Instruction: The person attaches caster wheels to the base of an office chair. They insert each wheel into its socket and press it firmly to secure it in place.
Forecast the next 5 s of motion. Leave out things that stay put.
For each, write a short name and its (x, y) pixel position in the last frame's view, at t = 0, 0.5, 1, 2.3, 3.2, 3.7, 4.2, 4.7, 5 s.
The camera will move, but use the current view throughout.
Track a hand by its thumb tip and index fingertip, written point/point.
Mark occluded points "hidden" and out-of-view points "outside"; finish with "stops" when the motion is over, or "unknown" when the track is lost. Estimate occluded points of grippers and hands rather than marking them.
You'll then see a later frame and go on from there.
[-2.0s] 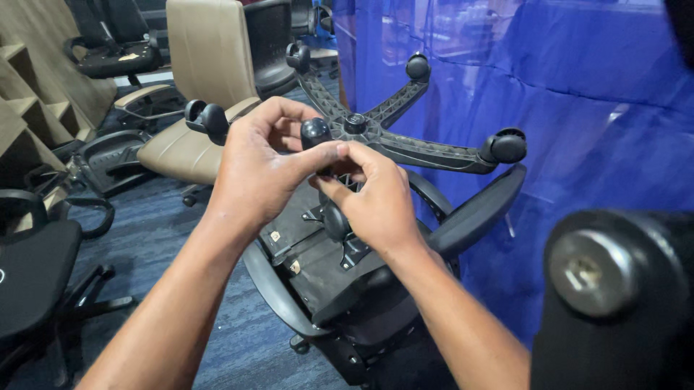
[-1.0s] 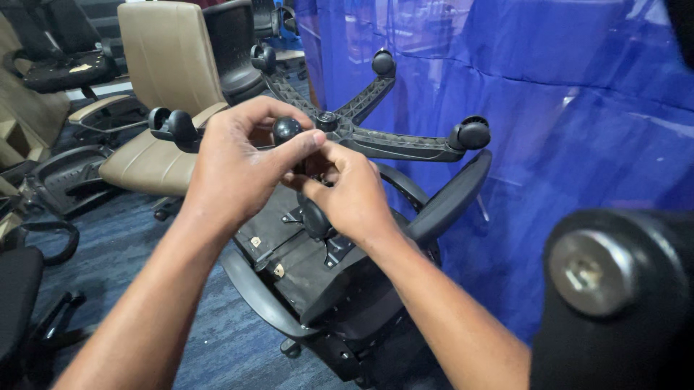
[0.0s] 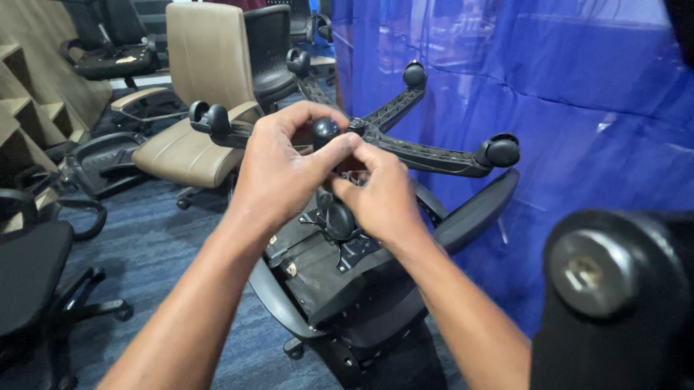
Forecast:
black-handled screwdriver: (326, 142) (336, 137) (339, 142) (338, 150) (400, 140) (407, 139) (386, 137) (368, 133) (377, 130)
left hand: (347, 144)/(340, 131) (355, 143)/(328, 115) (362, 142)/(346, 126) (344, 156)/(365, 131) (371, 189)/(382, 172) (387, 178)/(396, 154) (375, 172)/(387, 160) (355, 166)/(371, 167) (373, 173)/(370, 162)
right hand: (331, 179)/(335, 157) (341, 178)/(338, 146) (337, 186)/(334, 149) (340, 193)/(329, 163) (376, 154)/(395, 120) (392, 119)/(430, 94) (384, 99)/(394, 85) (364, 101)/(359, 87) (360, 101)/(377, 93)

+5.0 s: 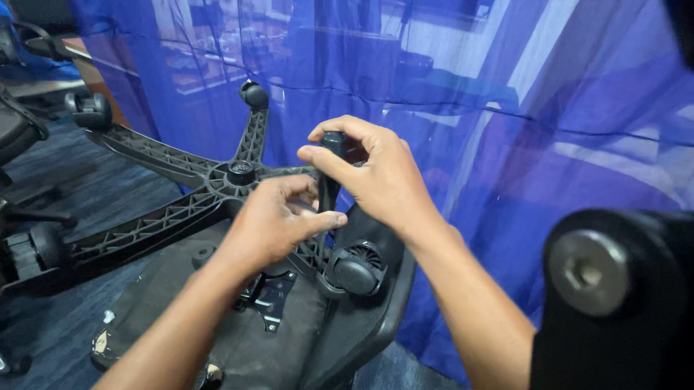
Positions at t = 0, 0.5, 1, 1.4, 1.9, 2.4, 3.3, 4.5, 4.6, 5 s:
black-handled screwdriver: (330, 179) (323, 187) (341, 187) (346, 193) (340, 199) (350, 202) (368, 211) (361, 217) (361, 214) (370, 220)
left hand: (339, 221)/(324, 211) (331, 223)/(326, 204) (339, 215)/(338, 201) (333, 226)/(329, 203) (340, 232)/(330, 203) (342, 235)/(332, 212) (347, 234)/(351, 221) (352, 244)/(345, 225) (351, 237)/(347, 222) (361, 247)/(351, 220)
right hand: (312, 157)/(317, 142) (327, 171)/(321, 134) (355, 170)/(358, 146) (344, 172)/(360, 147) (339, 170)/(359, 168) (351, 175)/(371, 172) (380, 197)/(370, 171) (370, 193)/(384, 199) (370, 200)/(369, 182) (374, 190)/(397, 205)

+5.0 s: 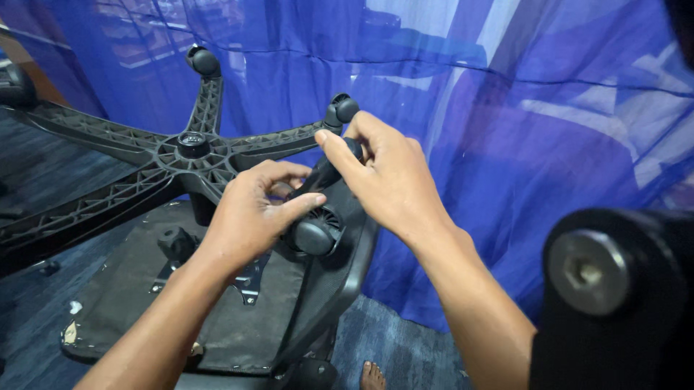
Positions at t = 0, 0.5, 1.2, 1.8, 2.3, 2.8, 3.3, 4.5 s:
black-handled screwdriver: (325, 173) (315, 162) (314, 169) (318, 171) (319, 169) (313, 173) (314, 171) (320, 162)
left hand: (319, 202)/(308, 176) (299, 188)/(299, 164) (311, 196)/(302, 172) (317, 197)/(303, 182) (316, 200)/(307, 166) (324, 203)/(308, 165) (324, 195)/(311, 169) (314, 189)/(309, 168)
right hand: (325, 140)/(352, 155) (310, 134)/(338, 149) (310, 144)/(322, 146) (310, 152)/(330, 136) (316, 139)/(351, 149) (310, 140)/(333, 143) (313, 150)/(320, 147) (305, 155)/(303, 124)

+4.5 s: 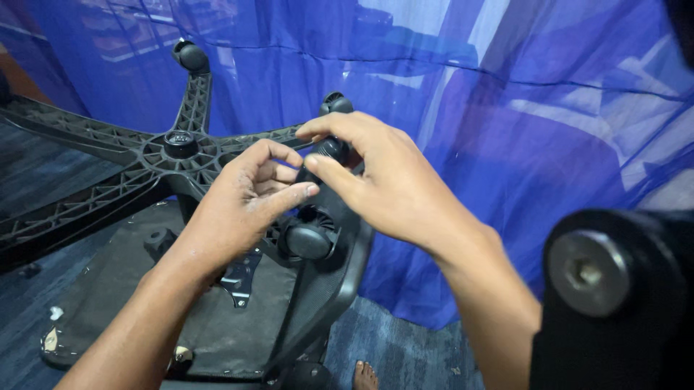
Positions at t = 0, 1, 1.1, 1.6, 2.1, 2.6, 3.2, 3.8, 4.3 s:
black-handled screwdriver: (316, 163) (316, 170) (315, 165) (311, 162) (305, 167) (318, 169) (317, 159) (318, 175) (329, 178)
left hand: (309, 190)/(303, 167) (305, 192)/(297, 169) (302, 180)/(296, 169) (302, 187)/(305, 172) (305, 195)/(299, 168) (306, 197)/(306, 170) (300, 184)/(301, 163) (310, 202)/(299, 184) (308, 201)/(307, 184)
right hand: (301, 156)/(298, 123) (310, 149)/(314, 146) (312, 161)/(300, 135) (307, 171)/(298, 133) (294, 153)/(308, 144) (297, 149)/(300, 141) (313, 157)/(332, 143) (323, 175)/(317, 145) (331, 173)/(335, 149)

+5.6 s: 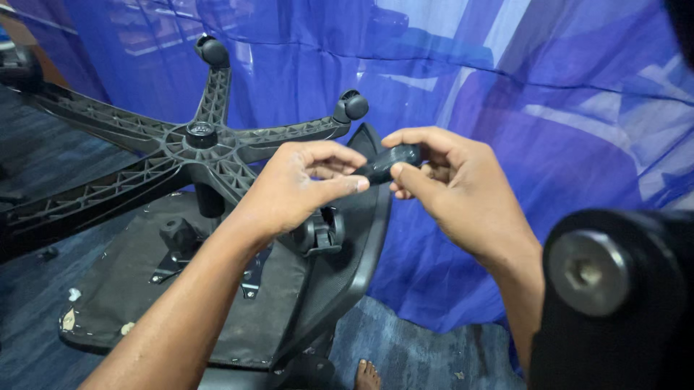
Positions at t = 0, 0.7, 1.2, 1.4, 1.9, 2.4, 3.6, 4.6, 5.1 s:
black-handled screwdriver: (380, 169) (350, 173) (353, 164) (349, 161) (349, 157) (341, 164) (340, 166) (335, 160) (332, 156)
left hand: (361, 188)/(360, 170) (341, 191)/(342, 168) (341, 170)/(347, 165) (351, 172)/(349, 163) (352, 172)/(349, 150) (349, 177)/(345, 151) (343, 183)/(331, 151) (329, 180)/(322, 148) (324, 178)/(321, 151)
right hand: (399, 174)/(390, 148) (365, 181)/(357, 156) (364, 170)/(360, 144) (367, 146)/(368, 147) (373, 150)/(372, 144) (361, 156)/(366, 156) (356, 147)/(372, 185) (350, 140)/(362, 168) (338, 140)/(346, 145)

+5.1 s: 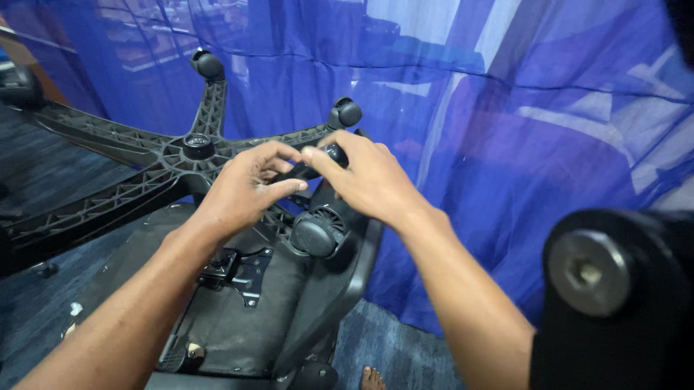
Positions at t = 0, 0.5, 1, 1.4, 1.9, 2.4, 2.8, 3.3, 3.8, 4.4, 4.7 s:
left hand: (301, 190)/(298, 164) (298, 185)/(290, 156) (296, 181)/(281, 153) (297, 188)/(290, 159) (302, 190)/(297, 169) (303, 191)/(297, 157) (299, 179)/(290, 155) (301, 177)/(306, 155) (310, 180)/(298, 138) (306, 187)/(308, 162) (308, 190)/(303, 156)
right hand: (308, 153)/(318, 157) (296, 158)/(300, 135) (307, 145)/(321, 142) (311, 145)/(321, 151) (319, 152)/(327, 157) (318, 151)/(329, 158) (322, 162)/(321, 142) (321, 166)/(323, 144) (321, 168)/(321, 145) (318, 152)/(342, 183) (322, 153)/(330, 166)

